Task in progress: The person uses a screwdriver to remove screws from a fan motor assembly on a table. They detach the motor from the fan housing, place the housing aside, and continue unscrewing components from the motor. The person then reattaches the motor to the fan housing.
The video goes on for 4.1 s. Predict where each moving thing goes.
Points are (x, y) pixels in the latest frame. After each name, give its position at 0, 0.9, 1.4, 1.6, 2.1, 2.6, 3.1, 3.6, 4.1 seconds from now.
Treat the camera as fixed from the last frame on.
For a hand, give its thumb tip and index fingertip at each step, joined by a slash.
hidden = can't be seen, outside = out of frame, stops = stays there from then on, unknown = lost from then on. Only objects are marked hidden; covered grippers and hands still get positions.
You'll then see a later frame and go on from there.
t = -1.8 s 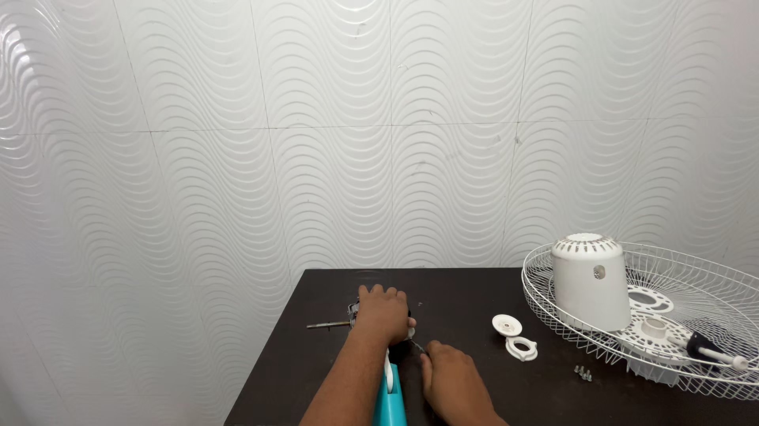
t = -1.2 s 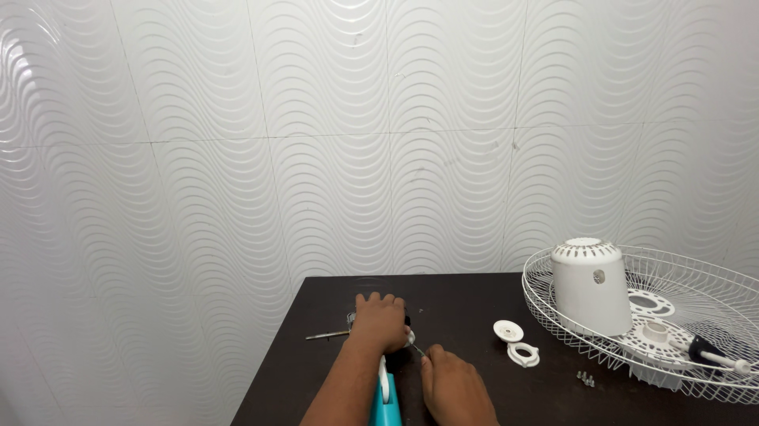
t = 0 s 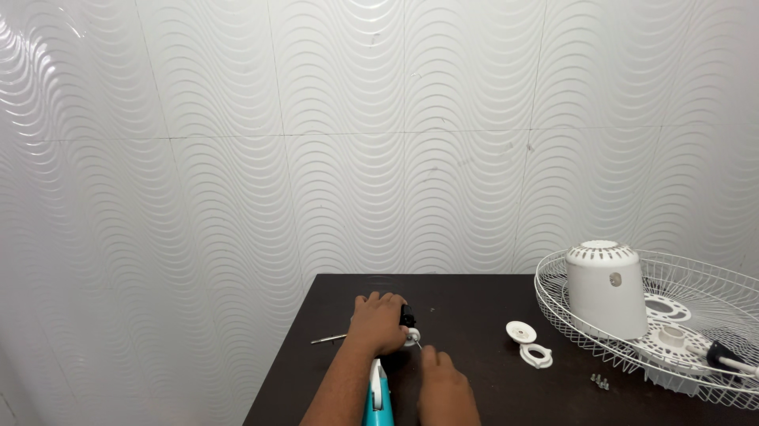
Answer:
green-handled screwdriver: (421, 350) (427, 364) (425, 352) (425, 351) (426, 354) (425, 349) (425, 351) (437, 353) (431, 357)
right hand: (430, 381)/(430, 352) (430, 361)/(412, 361) (424, 357)/(427, 359) (426, 360)/(428, 367) (431, 357)/(416, 370) (425, 357)/(432, 359) (430, 368)/(433, 359) (440, 361)/(440, 371) (441, 358)/(428, 377)

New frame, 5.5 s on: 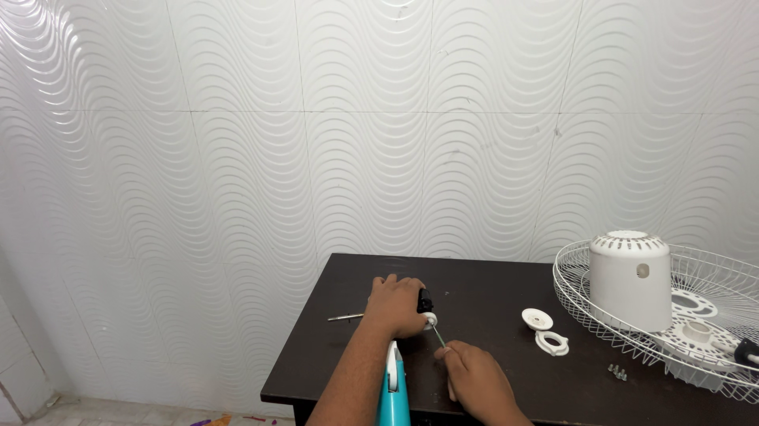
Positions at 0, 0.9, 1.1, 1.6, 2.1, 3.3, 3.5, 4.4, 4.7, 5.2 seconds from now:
right hand: (450, 350)/(438, 361) (443, 342)/(446, 356) (445, 344)/(442, 360) (448, 343)/(449, 353) (457, 344)/(440, 347) (439, 350)/(446, 348) (450, 341)/(440, 354) (448, 349)/(443, 356) (442, 351)/(447, 347) (447, 348)/(438, 361)

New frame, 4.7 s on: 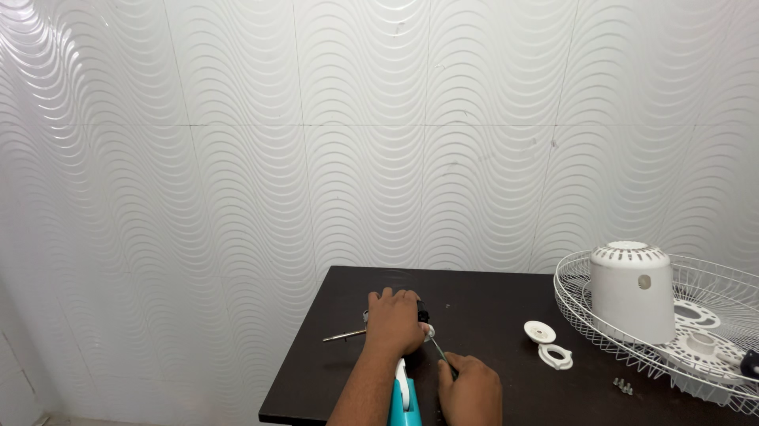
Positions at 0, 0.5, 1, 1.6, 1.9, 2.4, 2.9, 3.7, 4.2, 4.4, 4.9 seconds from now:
green-handled screwdriver: (446, 361) (442, 355) (439, 352) (440, 358) (450, 361) (442, 359) (437, 356) (466, 350) (448, 364) stops
right hand: (442, 362)/(446, 358) (447, 360)/(438, 373) (440, 359)/(448, 369) (440, 365)/(445, 378) (458, 357)/(440, 367) (446, 361)/(432, 363) (446, 365)/(445, 370) (475, 349)/(464, 358) (455, 368)/(456, 372) stops

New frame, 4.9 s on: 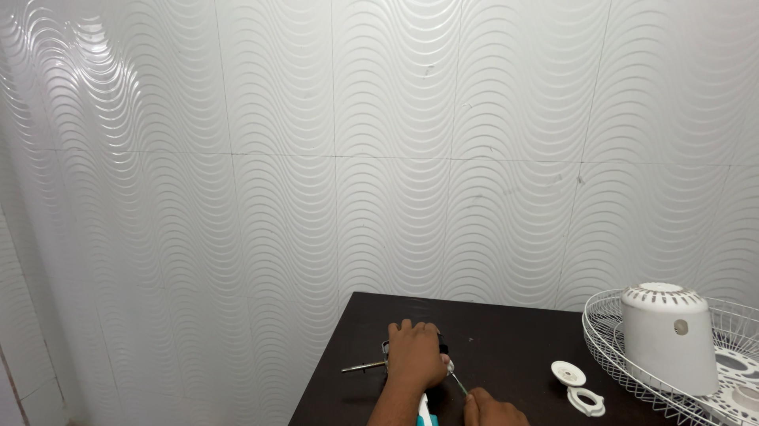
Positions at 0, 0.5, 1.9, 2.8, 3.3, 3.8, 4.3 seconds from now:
right hand: (471, 395)/(473, 401) (467, 398)/(472, 406) (458, 385)/(452, 400) (462, 394)/(458, 404) (461, 393)/(461, 404) (467, 386)/(460, 406) (462, 391)/(455, 402)

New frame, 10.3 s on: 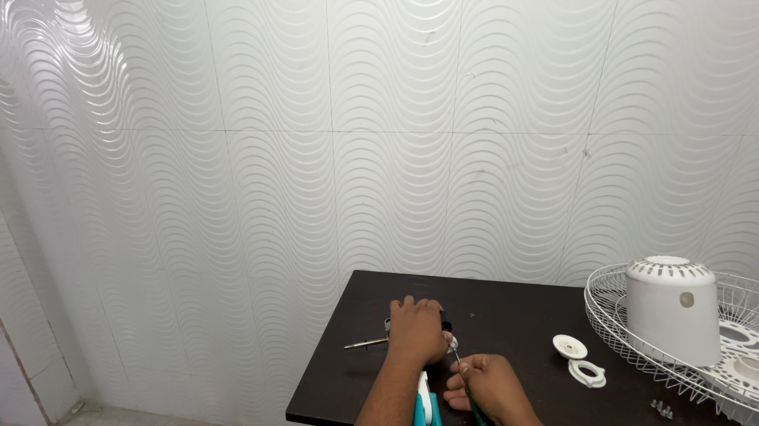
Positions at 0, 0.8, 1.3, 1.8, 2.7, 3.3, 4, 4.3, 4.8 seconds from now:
green-handled screwdriver: (467, 388) (466, 386) (470, 384) (474, 382) (494, 412) (493, 414) (491, 421) stops
right hand: (463, 363)/(454, 371) (454, 360)/(459, 371) (461, 360)/(470, 351) (462, 362)/(468, 353) (460, 350)/(460, 365) (456, 352)/(459, 366) stops

